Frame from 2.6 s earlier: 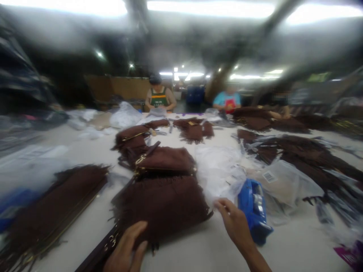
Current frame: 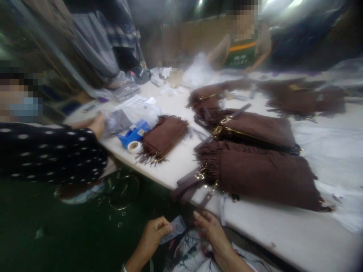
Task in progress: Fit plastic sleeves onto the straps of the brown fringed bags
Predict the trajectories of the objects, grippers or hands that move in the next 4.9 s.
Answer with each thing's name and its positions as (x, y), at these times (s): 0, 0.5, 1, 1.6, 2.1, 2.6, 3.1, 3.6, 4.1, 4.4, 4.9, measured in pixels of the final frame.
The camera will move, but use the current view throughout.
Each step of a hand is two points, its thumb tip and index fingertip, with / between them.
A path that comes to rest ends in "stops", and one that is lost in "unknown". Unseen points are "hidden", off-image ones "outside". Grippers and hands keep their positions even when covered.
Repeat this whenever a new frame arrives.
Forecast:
clear plastic sleeve: (174, 229) (177, 232) (184, 230) (182, 219) (190, 216) (202, 213) (209, 198) (216, 195) (211, 210) (208, 215) (205, 207)
left hand: (173, 225)/(170, 232) (176, 229)/(174, 235) (184, 227)/(183, 232) (182, 217)/(180, 222) (190, 214)/(187, 218) (210, 197)/(206, 201) (208, 198)/(208, 200) (220, 192)/(216, 194) (221, 188)/(217, 191) (216, 196)/(213, 200) (213, 196)/(209, 196)
right hand: (196, 212)/(197, 213) (195, 210)/(195, 215) (195, 212)/(195, 215) (209, 206)/(208, 199) (213, 191)/(209, 193) (217, 200)/(209, 196) (227, 195)/(217, 191) (230, 197)/(219, 187) (228, 193)/(221, 190) (226, 192)/(221, 191) (221, 200)/(215, 200)

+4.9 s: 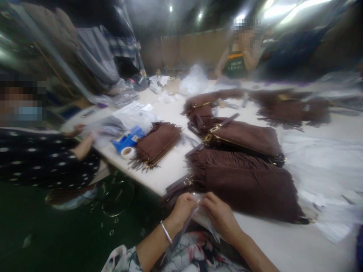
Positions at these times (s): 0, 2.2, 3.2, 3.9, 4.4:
brown fringed bag: (245, 187) (238, 182) stops
clear plastic sleeve: (191, 214) hidden hidden (196, 203) (195, 206)
right hand: (206, 207)/(201, 207) outside outside (202, 207)/(201, 211) (204, 210)/(201, 210)

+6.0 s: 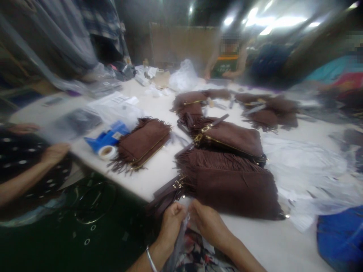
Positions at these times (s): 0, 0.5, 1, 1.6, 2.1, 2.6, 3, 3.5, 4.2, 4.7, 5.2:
clear plastic sleeve: (181, 230) (179, 238) (176, 238) (181, 238) (185, 224) (182, 233) (185, 239) (192, 240) (183, 239) (170, 245) (168, 240)
left hand: (189, 209)/(185, 213) (189, 212)/(187, 210) (191, 210)/(192, 210) (191, 213)/(190, 217) (186, 210)/(185, 213) (191, 211)/(188, 202) (190, 218)/(192, 217) (194, 219)/(192, 215) (185, 208)/(190, 215) (193, 211)/(190, 218) (192, 213)/(187, 220)
right hand: (196, 219)/(192, 214) (195, 214)/(190, 210) (195, 215)/(193, 213) (193, 218)/(192, 220) (200, 213)/(189, 201) (200, 213)/(193, 211) (198, 212)/(195, 215) (198, 213)/(196, 216) (196, 212)/(187, 202) (217, 209)/(208, 198) (217, 214)/(211, 208)

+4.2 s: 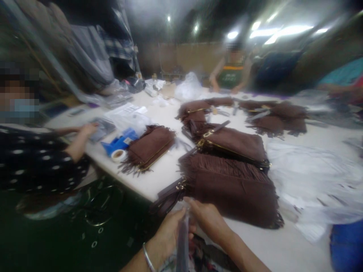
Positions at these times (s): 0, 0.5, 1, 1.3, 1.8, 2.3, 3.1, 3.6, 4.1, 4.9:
clear plastic sleeve: (183, 236) (171, 241) (170, 237) (187, 212) (189, 215) (180, 223) (180, 217) (181, 212) (179, 243) (203, 248)
clear plastic sleeve: (209, 236) (209, 236) (209, 236) (211, 242) (206, 235) (202, 241) (198, 245) (194, 238) (194, 238) (213, 235)
left hand: (186, 207)/(190, 215) (194, 211)/(191, 218) (193, 213)/(188, 220) (191, 214)/(187, 216) (199, 222)/(198, 230) (205, 243)/(203, 242) unknown
right hand: (196, 212)/(188, 202) (217, 211)/(209, 199) (217, 215)/(211, 209) (211, 234)/(211, 223) (209, 235)/(208, 226) (208, 249)/(205, 240) (206, 239)/(204, 237) (212, 241)/(210, 233) (225, 217)/(222, 218) (229, 225)/(221, 226)

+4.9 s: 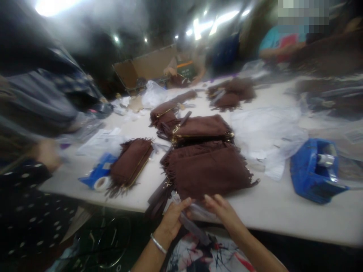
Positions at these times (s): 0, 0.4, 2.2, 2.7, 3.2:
brown fringed bag: (209, 170) (209, 170) (201, 163) stops
left hand: (191, 198)/(193, 200) (187, 196)/(193, 202) (178, 180)/(180, 179) (171, 179)/(173, 169) (171, 182)/(173, 182)
right hand: (206, 197)/(204, 202) (214, 216)/(215, 225) unknown

